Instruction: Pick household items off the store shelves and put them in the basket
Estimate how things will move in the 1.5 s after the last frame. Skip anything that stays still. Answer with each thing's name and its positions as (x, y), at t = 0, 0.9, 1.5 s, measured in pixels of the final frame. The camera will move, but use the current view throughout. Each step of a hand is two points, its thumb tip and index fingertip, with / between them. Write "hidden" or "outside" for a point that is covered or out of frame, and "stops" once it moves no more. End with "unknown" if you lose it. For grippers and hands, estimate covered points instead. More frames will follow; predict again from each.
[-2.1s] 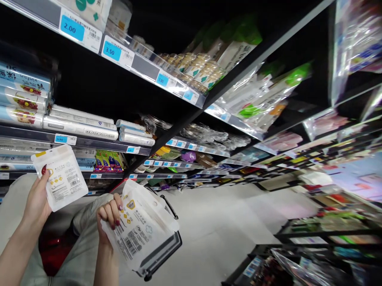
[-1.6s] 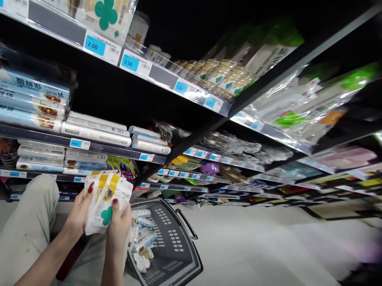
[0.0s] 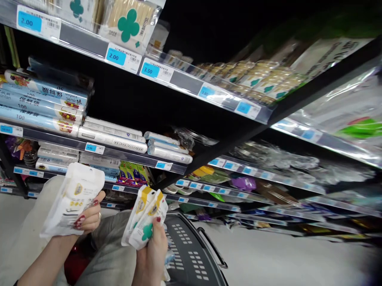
bunch of white floss-pick pouches: (145, 218) (117, 206) (110, 203)
left hand: (94, 188)/(92, 203) (100, 186)/(103, 195) (94, 186)/(94, 189)
right hand: (155, 214)/(151, 206) (115, 206)/(127, 202) (111, 207)/(114, 200)

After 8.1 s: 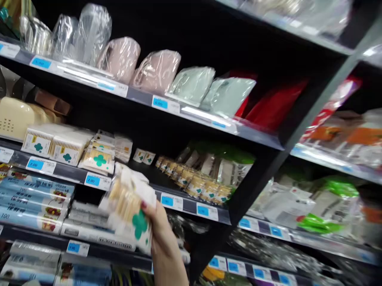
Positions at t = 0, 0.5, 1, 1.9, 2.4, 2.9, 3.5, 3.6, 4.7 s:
bunch of toothpick packs with green clover: (130, 208) outside outside outside outside outside outside outside outside
right hand: (135, 197)/(131, 187) outside outside outside outside outside outside outside outside

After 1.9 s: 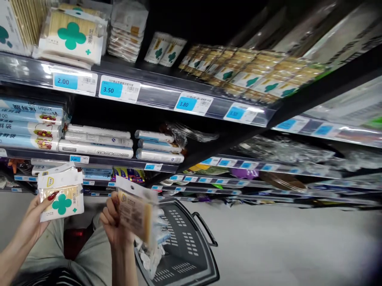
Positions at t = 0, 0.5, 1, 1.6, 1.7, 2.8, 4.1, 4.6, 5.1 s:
bunch of toothpick packs with green clover: (61, 193) (80, 197) (85, 197) (71, 200) (72, 200) (84, 201) (77, 225) (70, 198) (74, 202)
toothpick pack with green clover: (137, 213) (85, 205) (97, 203) (161, 228) (176, 239) (93, 210) (72, 235) (155, 226) (126, 214)
left hand: (59, 197)/(55, 187) (74, 197)/(70, 190) (71, 193)/(72, 190) (63, 195)/(66, 187) (63, 196)/(66, 187) (72, 195)/(70, 193) unknown
right hand: (121, 196)/(116, 207) (99, 199)/(102, 201) (95, 201)/(101, 198) (139, 208)/(142, 205) (143, 214)/(145, 209) (90, 209)/(94, 203) (68, 252)/(71, 232) (125, 205)/(128, 206) (130, 212)/(128, 207)

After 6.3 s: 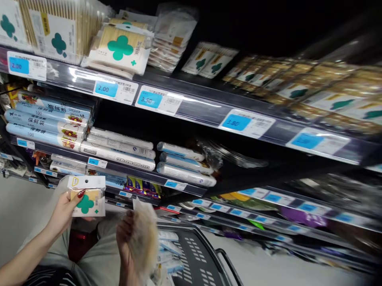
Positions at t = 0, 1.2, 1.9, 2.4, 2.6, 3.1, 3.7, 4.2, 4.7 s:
bunch of toothpick packs with green clover: (87, 197) (102, 212) (102, 213) (102, 214) (99, 215) (99, 230) (111, 213) (110, 209) (115, 214)
left hand: (87, 192)/(89, 194) (103, 227)/(103, 201) (95, 205)/(87, 181) (97, 239)/(102, 195) (94, 269)/(86, 189) (99, 256)/(108, 201) (100, 224)/(117, 192) (96, 197)/(100, 181) (99, 202)/(99, 188)

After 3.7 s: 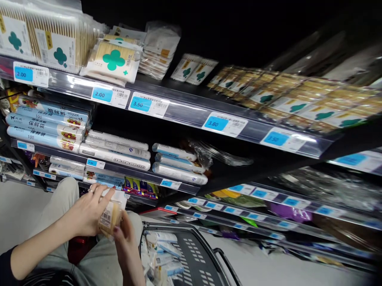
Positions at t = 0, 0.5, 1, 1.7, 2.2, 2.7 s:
bunch of toothpick packs with green clover: (110, 211) (108, 207) (113, 210) (110, 217) outside outside
left hand: (99, 222)/(115, 190) (95, 194)/(98, 180) (98, 199)/(98, 187) unknown
right hand: (116, 222)/(112, 206) (110, 212)/(110, 204) (127, 207)/(119, 203) (111, 223)/(122, 207) outside outside

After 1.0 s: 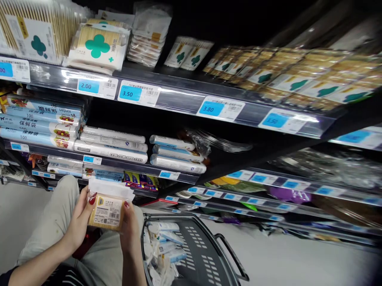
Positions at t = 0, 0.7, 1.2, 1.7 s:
bunch of toothpick packs with green clover: (110, 206) (106, 213) outside outside
right hand: (123, 201)/(116, 198) (108, 218)/(119, 202) outside outside

